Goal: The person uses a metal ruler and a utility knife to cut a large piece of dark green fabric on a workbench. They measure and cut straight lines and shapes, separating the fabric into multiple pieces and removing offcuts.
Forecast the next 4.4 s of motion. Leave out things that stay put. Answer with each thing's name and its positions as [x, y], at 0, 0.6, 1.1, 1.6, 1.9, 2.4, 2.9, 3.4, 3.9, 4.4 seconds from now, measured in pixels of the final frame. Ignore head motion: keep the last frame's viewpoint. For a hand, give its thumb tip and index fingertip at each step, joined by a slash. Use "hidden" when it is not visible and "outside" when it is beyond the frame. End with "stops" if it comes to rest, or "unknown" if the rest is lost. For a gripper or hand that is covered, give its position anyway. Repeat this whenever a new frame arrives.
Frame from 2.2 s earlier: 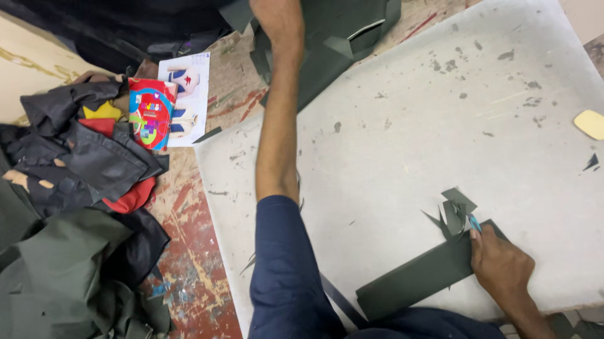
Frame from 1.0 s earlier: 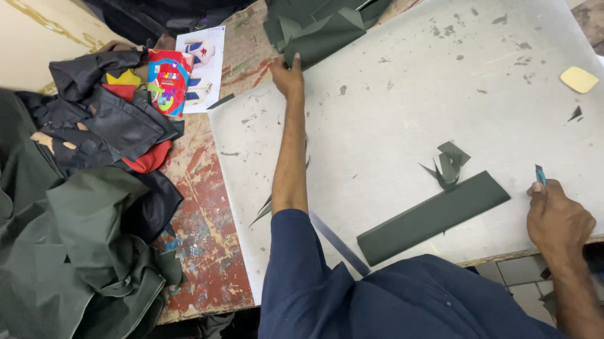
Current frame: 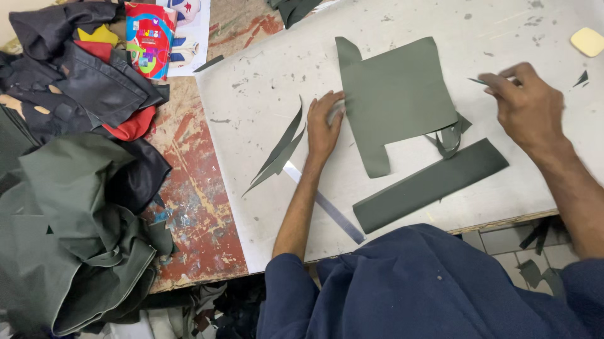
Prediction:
blue utility knife: [493, 83] [452, 82] [483, 116] [375, 137] [372, 139] [401, 57] [341, 55] [461, 26] [516, 44] [577, 63]
squarish green fabric panel: [396, 96] [395, 91] [393, 85] [393, 85] [393, 85] [393, 85] [393, 85] [387, 84] [400, 83] outside
L-shaped green fabric scrap: [445, 141] [445, 141] [462, 139] [526, 89] stops
left hand: [342, 114]/[343, 98] [370, 159]/[349, 95] [370, 163]/[354, 98] [370, 165]/[357, 99] [370, 167]/[356, 100] [353, 87]/[333, 62] [353, 79]/[330, 43] [360, 75]/[338, 54] [407, 63]/[389, 34] outside
right hand: [488, 90]/[486, 84] [436, 96]/[447, 74] [482, 122]/[494, 115] [390, 136]/[376, 134] [393, 140]/[381, 136] [418, 66]/[405, 58] [363, 56]/[349, 50] [487, 31]/[473, 23] [550, 87]/[551, 81] [555, 86]/[556, 79]

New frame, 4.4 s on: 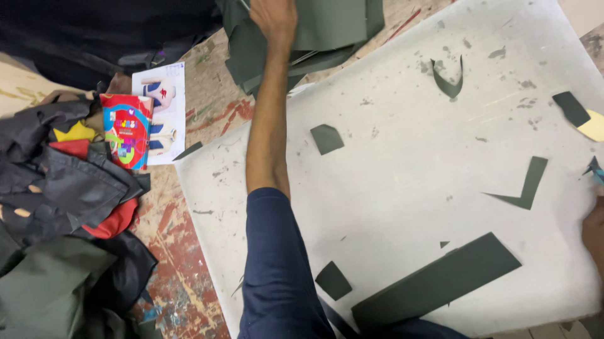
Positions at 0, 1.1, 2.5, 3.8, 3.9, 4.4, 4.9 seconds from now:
blue utility knife: [597, 172] [533, 280] [539, 262] [600, 256] [598, 250] [516, 314] [431, 314]
long folded green fabric strip: [436, 283] [456, 285] [462, 277] [503, 280] stops
left hand: outside [421, 326]/[405, 299] [436, 322]/[401, 313] [543, 270]/[537, 240] [545, 276]/[538, 247] [419, 325]/[432, 309] [420, 315]/[425, 303]
right hand: [575, 193]/[575, 186] [517, 287]/[536, 271] [540, 276]/[546, 255] outside [598, 260]/[599, 250] [539, 317]/[513, 311] [450, 310]/[430, 310]

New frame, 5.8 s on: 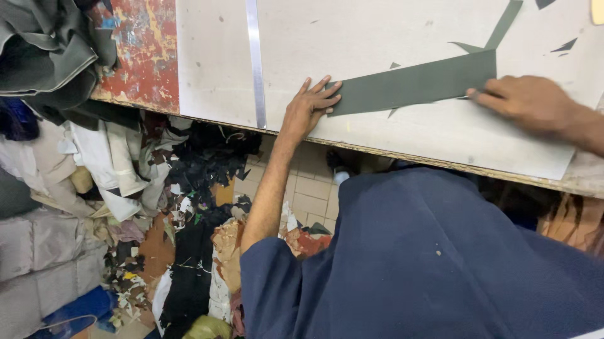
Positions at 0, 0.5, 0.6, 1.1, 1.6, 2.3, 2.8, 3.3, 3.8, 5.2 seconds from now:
blue utility knife: [474, 96] [491, 90] [469, 82] [458, 57] [489, 115] [551, 54] [576, 77] [596, 106] [561, 87] outside
long folded green fabric strip: [412, 86] [414, 86] [420, 83] [420, 83] [402, 85] [399, 81] [437, 81] outside hidden hidden
small folded green fabric square: hidden hidden hidden hidden [496, 87] [520, 92] [555, 88] [543, 111] [531, 105] hidden
left hand: [332, 108]/[343, 97] [396, 93]/[402, 77] [431, 84]/[433, 67] [450, 51]/[440, 54] [443, 60]/[441, 53] [429, 82]/[440, 58] [450, 67]/[446, 56] outside outside [477, 43]/outside
right hand: [504, 103]/[477, 93] [490, 104]/[490, 86] [466, 91]/[471, 74] [463, 74]/[465, 53] [488, 126]/[485, 118] [530, 74]/[508, 57] [582, 101]/[573, 80] outside [550, 100]/[557, 86] outside

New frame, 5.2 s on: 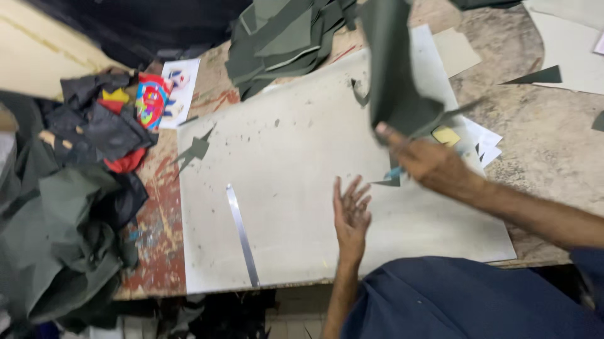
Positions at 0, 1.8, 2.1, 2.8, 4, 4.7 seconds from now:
blue utility knife: [396, 172] hidden hidden [475, 173] stops
large dark green fabric piece: [396, 75] [311, 219] [310, 191] [332, 149] [327, 150] [323, 150]
left hand: [369, 209]/[338, 180] [262, 277]/[244, 270] [223, 253]/[214, 248] [214, 173]/[210, 172] [219, 167]/[218, 170] [221, 169]/[217, 172]
right hand: [398, 151]/[386, 136] [291, 190]/[278, 174] [374, 107]/[369, 102] [375, 178]/[376, 168] [350, 177]/[353, 176] [350, 178]/[353, 178]

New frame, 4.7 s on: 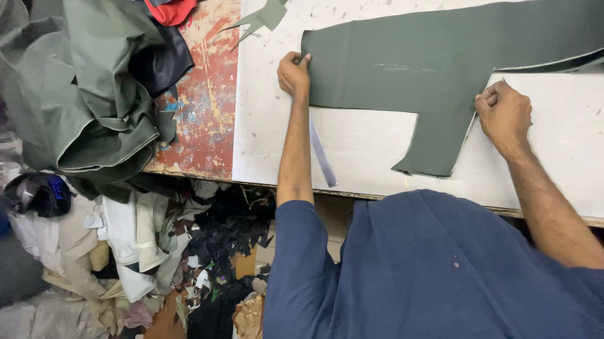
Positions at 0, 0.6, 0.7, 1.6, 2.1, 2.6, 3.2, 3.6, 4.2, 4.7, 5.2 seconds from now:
blue utility knife: outside outside outside outside outside outside [602, 118] [543, 119] [469, 120] [499, 127] [509, 140]
large dark green fabric piece: [453, 58] [444, 60] [446, 59] [482, 77] [464, 73] [477, 73] [462, 69] stops
left hand: [308, 57]/[302, 61] [309, 63]/[301, 64] [310, 62]/[302, 61] [364, 78]/[345, 55] [441, 66]/[396, 44] [434, 74]/[393, 48] [406, 84]/[389, 55] [447, 137]/[433, 96] [442, 153]/[433, 93] [439, 157]/[434, 94] [438, 144]/[430, 94]
right hand: [480, 100]/[483, 101] [462, 109]/[481, 89] [454, 120]/[479, 95] [476, 176]/[485, 148] [472, 58]/[510, 25] outside [579, 109]/[565, 100] unknown

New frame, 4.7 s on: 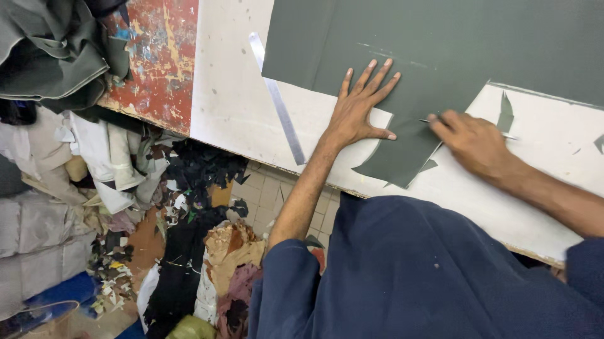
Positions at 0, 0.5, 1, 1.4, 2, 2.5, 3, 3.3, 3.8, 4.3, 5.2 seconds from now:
blue utility knife: [458, 127] [456, 146] [512, 134] [324, 130] [365, 156] [410, 110] [509, 60] [504, 74] [526, 100] outside outside
large dark green fabric piece: [448, 47] [448, 47] [448, 47] [448, 47] [446, 31] [451, 23] [430, 24] [442, 10] [442, 10] [450, 10] [476, 29]
metal ruler: [277, 99] [277, 99] [277, 99] [277, 99] [314, 136] [398, 54] [480, 8] [478, 31] [468, 85] stops
flared green fabric offcut: hidden [403, 154] [515, 225] [526, 193] stops
left hand: [392, 148]/[400, 76] [396, 132]/[398, 72] [349, 67]/[355, 30] [355, 69]/[349, 3] [308, 18]/outside outside [297, 19]/[315, 1] [330, 42]/outside [382, 44]/outside [381, 45]/outside [442, 11]/outside
right hand: [452, 134]/[438, 118] [445, 153]/[439, 142] [506, 152]/[517, 135] [320, 139]/[339, 119] [357, 162]/[358, 153] [391, 111]/[399, 111] [494, 83]/[490, 75] [498, 98]/[502, 101] [508, 93]/[522, 91] outside outside

